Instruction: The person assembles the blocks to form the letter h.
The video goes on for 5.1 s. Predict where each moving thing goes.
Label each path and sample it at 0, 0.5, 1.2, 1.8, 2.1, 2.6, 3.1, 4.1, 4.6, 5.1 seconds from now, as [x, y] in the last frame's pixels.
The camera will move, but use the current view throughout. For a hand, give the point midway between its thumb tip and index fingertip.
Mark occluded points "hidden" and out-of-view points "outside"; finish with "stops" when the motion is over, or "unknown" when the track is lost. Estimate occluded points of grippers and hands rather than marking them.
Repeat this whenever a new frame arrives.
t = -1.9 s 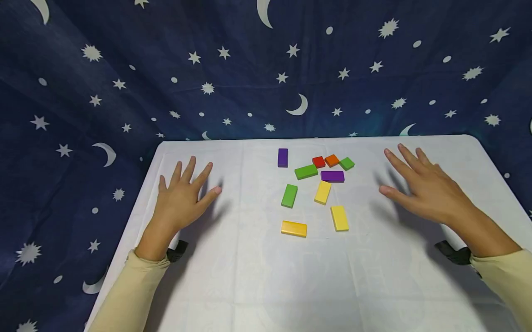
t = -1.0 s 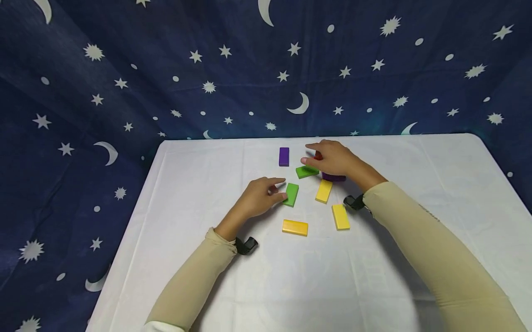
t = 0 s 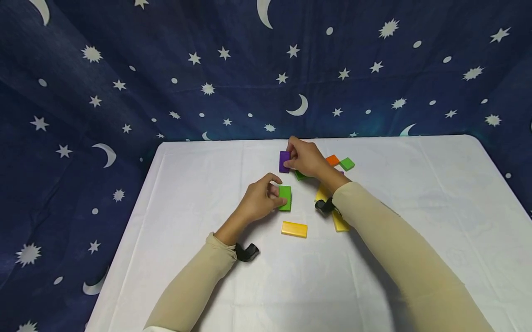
green rectangular block: [285, 198] [265, 208] [268, 221] stops
purple rectangular block: [284, 161] [283, 180] [268, 196] stops
left hand: [286, 195] [266, 203] [267, 217] [266, 217] [266, 216] [266, 217] [260, 210] [270, 209] [270, 209] unknown
right hand: [288, 159] [287, 177] [272, 193] [272, 194] [272, 196] [272, 196] [276, 194] [297, 229] stops

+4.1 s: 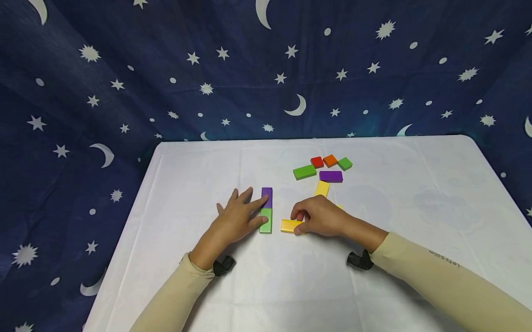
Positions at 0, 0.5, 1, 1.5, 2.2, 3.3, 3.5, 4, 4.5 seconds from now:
golden yellow rectangular block: [292, 226] [293, 223] [293, 222] [292, 208] [275, 175] [268, 176] stops
right hand: [295, 228] [297, 226] [296, 226] [294, 210] [275, 171] [270, 173] stops

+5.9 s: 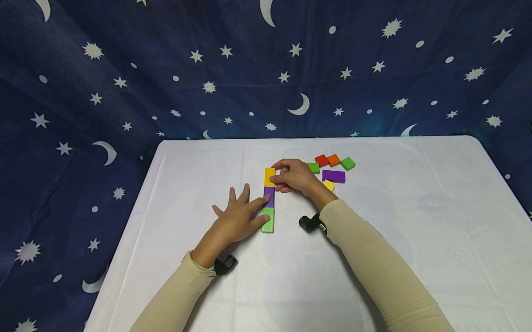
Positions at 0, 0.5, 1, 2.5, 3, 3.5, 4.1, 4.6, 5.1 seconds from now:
green rectangular block: [313, 168] [313, 168] hidden [307, 170] [307, 171] [299, 167] [287, 160] [281, 155] [274, 153]
right hand: [272, 174] [272, 173] [286, 159] [310, 168] [310, 171] [296, 162] [290, 156] [286, 151] [279, 149]

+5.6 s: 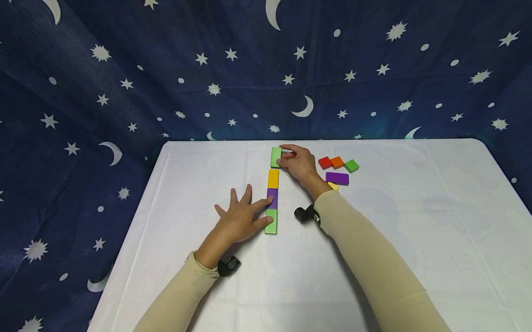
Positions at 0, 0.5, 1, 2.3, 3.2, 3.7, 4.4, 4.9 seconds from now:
yellow rectangular block: [333, 186] [333, 186] [333, 186] [333, 186] [333, 186] [333, 186] [333, 186] [327, 201]
right hand: [280, 153] [281, 154] [280, 158] [280, 159] [280, 156] [294, 152] [330, 192] [334, 200]

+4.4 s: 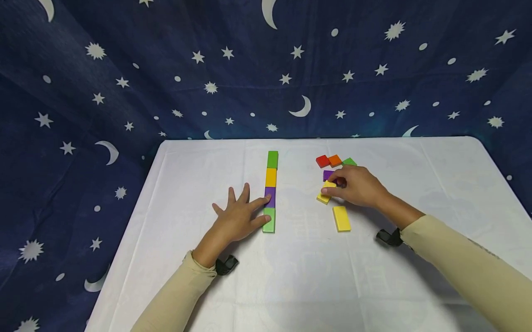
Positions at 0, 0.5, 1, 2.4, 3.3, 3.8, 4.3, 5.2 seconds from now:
yellow rectangular block: [327, 192] [326, 192] [323, 198] [318, 222] [320, 222] [319, 221] stops
right hand: [328, 188] [332, 196] [330, 198] [322, 218] [323, 219] [323, 219] [324, 216] [346, 213]

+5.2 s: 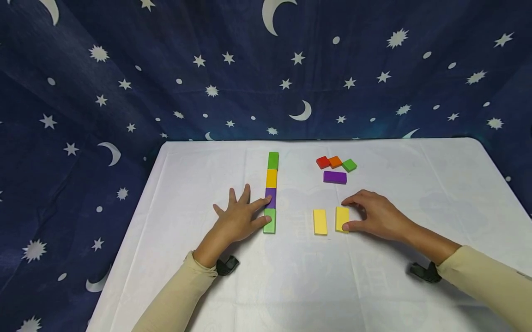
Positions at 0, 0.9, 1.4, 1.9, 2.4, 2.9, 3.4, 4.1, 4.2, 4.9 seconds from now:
yellow rectangular block: [343, 219] [341, 216] [336, 205] [327, 194] [319, 194] [318, 195] stops
right hand: [345, 218] [345, 216] [341, 202] [332, 191] [323, 190] [322, 191] [324, 192] [324, 195] [324, 195] [320, 205]

